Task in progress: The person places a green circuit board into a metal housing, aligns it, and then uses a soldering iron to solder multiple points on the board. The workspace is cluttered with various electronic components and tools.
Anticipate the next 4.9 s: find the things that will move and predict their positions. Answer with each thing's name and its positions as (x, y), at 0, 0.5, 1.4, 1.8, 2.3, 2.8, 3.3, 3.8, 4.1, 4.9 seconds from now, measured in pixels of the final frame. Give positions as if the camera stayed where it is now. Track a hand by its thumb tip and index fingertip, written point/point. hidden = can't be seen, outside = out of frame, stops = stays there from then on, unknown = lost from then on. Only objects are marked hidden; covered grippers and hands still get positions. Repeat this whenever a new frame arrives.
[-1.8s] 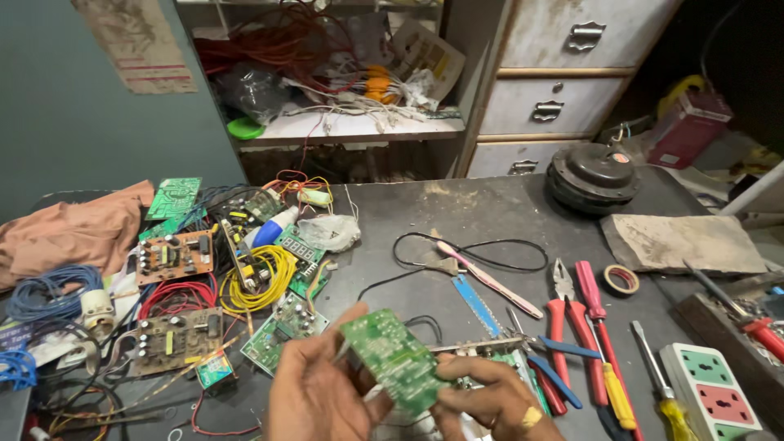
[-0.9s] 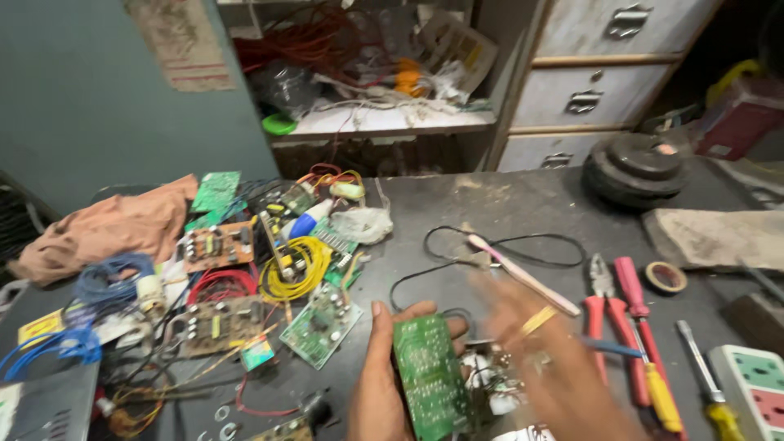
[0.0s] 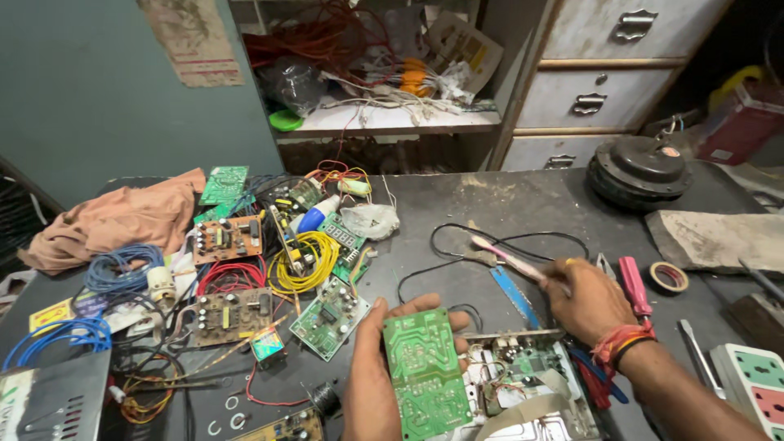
green and orange circuit board: (426, 372) (423, 374) (440, 391) (433, 379) (432, 356) (460, 347) (448, 358) (449, 360) (534, 277) (437, 403)
pink toothbrush: (521, 265) (491, 342) (487, 406) (504, 414) (574, 322) (577, 352) stops
pink and white ribbon cable: hidden hidden hidden hidden hidden (530, 412) (507, 379) hidden hidden hidden
left hand: (377, 305)/(434, 302) (375, 311)/(432, 304) (407, 320)/(460, 323) (396, 313)/(450, 313) (369, 300)/(413, 313) (412, 305)/(437, 329) (408, 321)/(417, 336) (413, 325)/(422, 341) (401, 337)/(390, 341) outside/(383, 369)
right hand: (543, 284)/(546, 272) (527, 381)/(520, 371) (526, 406)/(518, 403) (545, 412)/(535, 409) (601, 324)/(617, 313) (506, 356)/(503, 324) (523, 396)/(500, 331) (490, 404)/(479, 339) (559, 337)/(551, 322) outside/(461, 395)

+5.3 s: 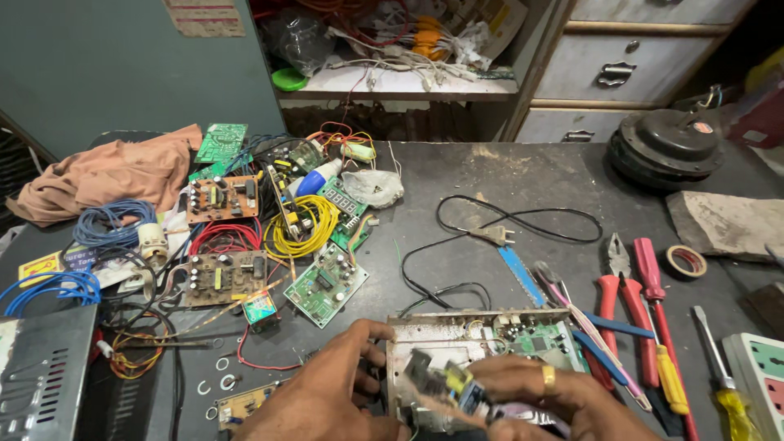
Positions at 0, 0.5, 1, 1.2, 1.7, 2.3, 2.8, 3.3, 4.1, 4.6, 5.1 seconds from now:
green and orange circuit board: (443, 387) (421, 367) (433, 359) (433, 359) (431, 362) stops
pink and white ribbon cable: (521, 414) (488, 395) hidden hidden hidden hidden hidden hidden hidden hidden hidden
right hand: (497, 424)/(476, 391) (455, 414)/(450, 374) (465, 403)/(456, 355) (468, 404)/(457, 356) (467, 404)/(455, 357) stops

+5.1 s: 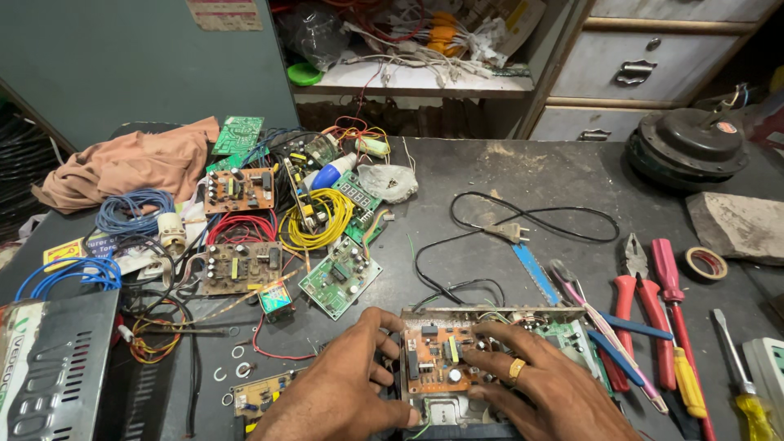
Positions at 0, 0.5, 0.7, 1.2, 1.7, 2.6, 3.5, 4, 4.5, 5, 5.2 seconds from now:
pink and white ribbon cable: hidden hidden hidden (511, 374) (510, 370) (505, 370) hidden hidden (542, 392) (525, 381) (549, 391)
left hand: (419, 423)/(403, 332) (422, 422)/(402, 334) (432, 413)/(409, 332) (436, 402)/(424, 313) (433, 402)/(428, 319) (439, 394)/(433, 321) (431, 396)/(432, 322) (429, 398)/(428, 319) (421, 376)/(412, 321) (427, 363)/(406, 318) (429, 364)/(411, 323)
right hand: (477, 400)/(465, 355) (480, 400)/(466, 360) (478, 401)/(468, 355) (486, 402)/(496, 309) (486, 398)/(496, 310) (511, 384)/(497, 338) (511, 390)/(495, 366) (510, 393)/(491, 363) (569, 352)/(564, 334) (541, 409)/(554, 410) (551, 414)/(557, 402)

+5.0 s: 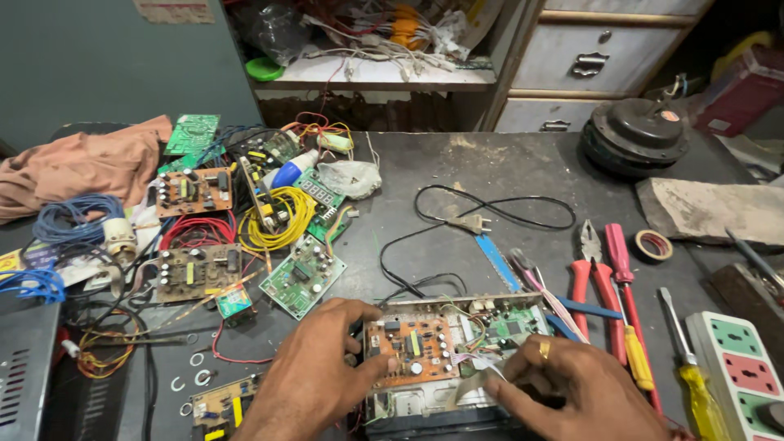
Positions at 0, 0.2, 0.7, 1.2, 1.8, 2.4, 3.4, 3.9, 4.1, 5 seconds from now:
pink and white ribbon cable: (490, 367) (512, 376) (513, 384) (510, 388) (516, 350) (510, 357) stops
left hand: (392, 357)/(372, 313) (395, 358)/(376, 318) (428, 340)/(421, 322) (390, 324)/(384, 307) (367, 335)/(359, 313) (368, 338)/(360, 318) (370, 338)/(361, 321) (369, 340)/(361, 319) (369, 341)/(361, 319) (408, 346)/(391, 331)
right hand: (506, 393)/(519, 394) (515, 398)/(520, 386) (542, 330)/(530, 325) (550, 434)/(549, 414) (546, 346)/(527, 322) (521, 355)/(499, 327) (523, 360)/(488, 339) (526, 359)/(493, 342) (522, 354)/(490, 329) (516, 357)/(485, 344)

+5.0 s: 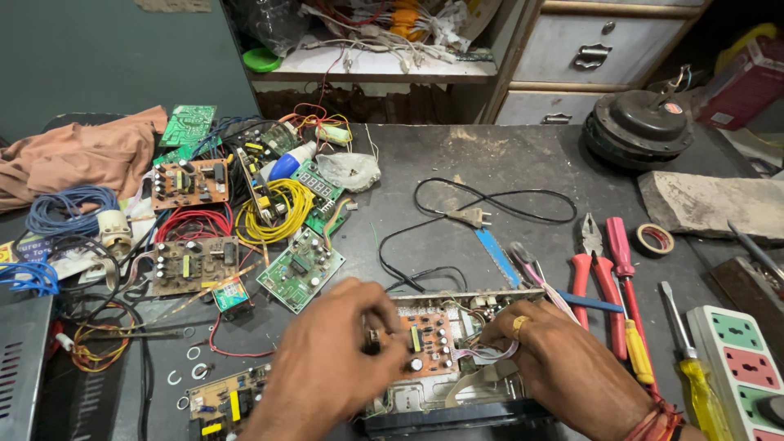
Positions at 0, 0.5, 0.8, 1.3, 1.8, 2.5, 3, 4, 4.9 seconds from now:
green and orange circuit board: (414, 344) (387, 337) (385, 337) (383, 340) (382, 339) (381, 340) (381, 339) (382, 341) (412, 348)
pink and white ribbon cable: (502, 355) (508, 348) (510, 344) (517, 350) (515, 365) (509, 359) (511, 360) (510, 361) (508, 354)
left hand: (405, 342)/(387, 326) (478, 373)/(479, 341) (478, 370)/(482, 342) (472, 364)/(484, 357) outside/(488, 362) (499, 440)/(482, 368) (494, 437)/(482, 369) (496, 433)/(486, 369) (462, 367)/(445, 314)
right hand: (513, 352)/(482, 339) (520, 348)/(493, 321) (522, 346)/(494, 316) (516, 343)/(495, 309) (522, 355)/(497, 338) (525, 348)/(495, 322) (524, 347)/(489, 321) (511, 349)/(494, 327) (513, 342)/(496, 324)

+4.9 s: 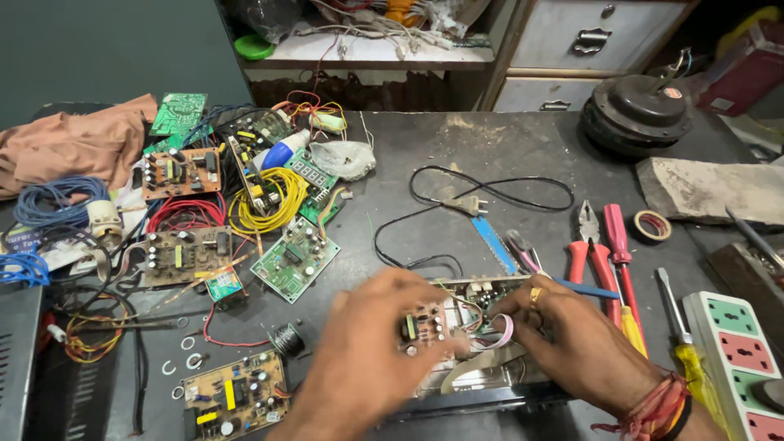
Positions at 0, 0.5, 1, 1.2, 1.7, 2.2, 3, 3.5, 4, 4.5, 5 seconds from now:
left hand: (458, 351)/(441, 299) (363, 305)/(357, 274) (362, 296)/(360, 283) (358, 292)/(355, 280) (347, 286)/(345, 273) (347, 329)/(334, 324) (364, 339)/(347, 332) (336, 317)/(330, 299) (359, 277)/(353, 256) (357, 282)/(344, 280) (392, 331)/(365, 352)
right hand: (508, 327)/(492, 309) (509, 325)/(495, 305) (510, 325)/(501, 305) (514, 327)/(497, 303) (527, 323)/(506, 301) (522, 305)/(519, 290) (531, 286)/(539, 278) (536, 284)/(541, 279) (529, 275)/(536, 266) (461, 334)/(462, 324) (387, 404)/(385, 364)

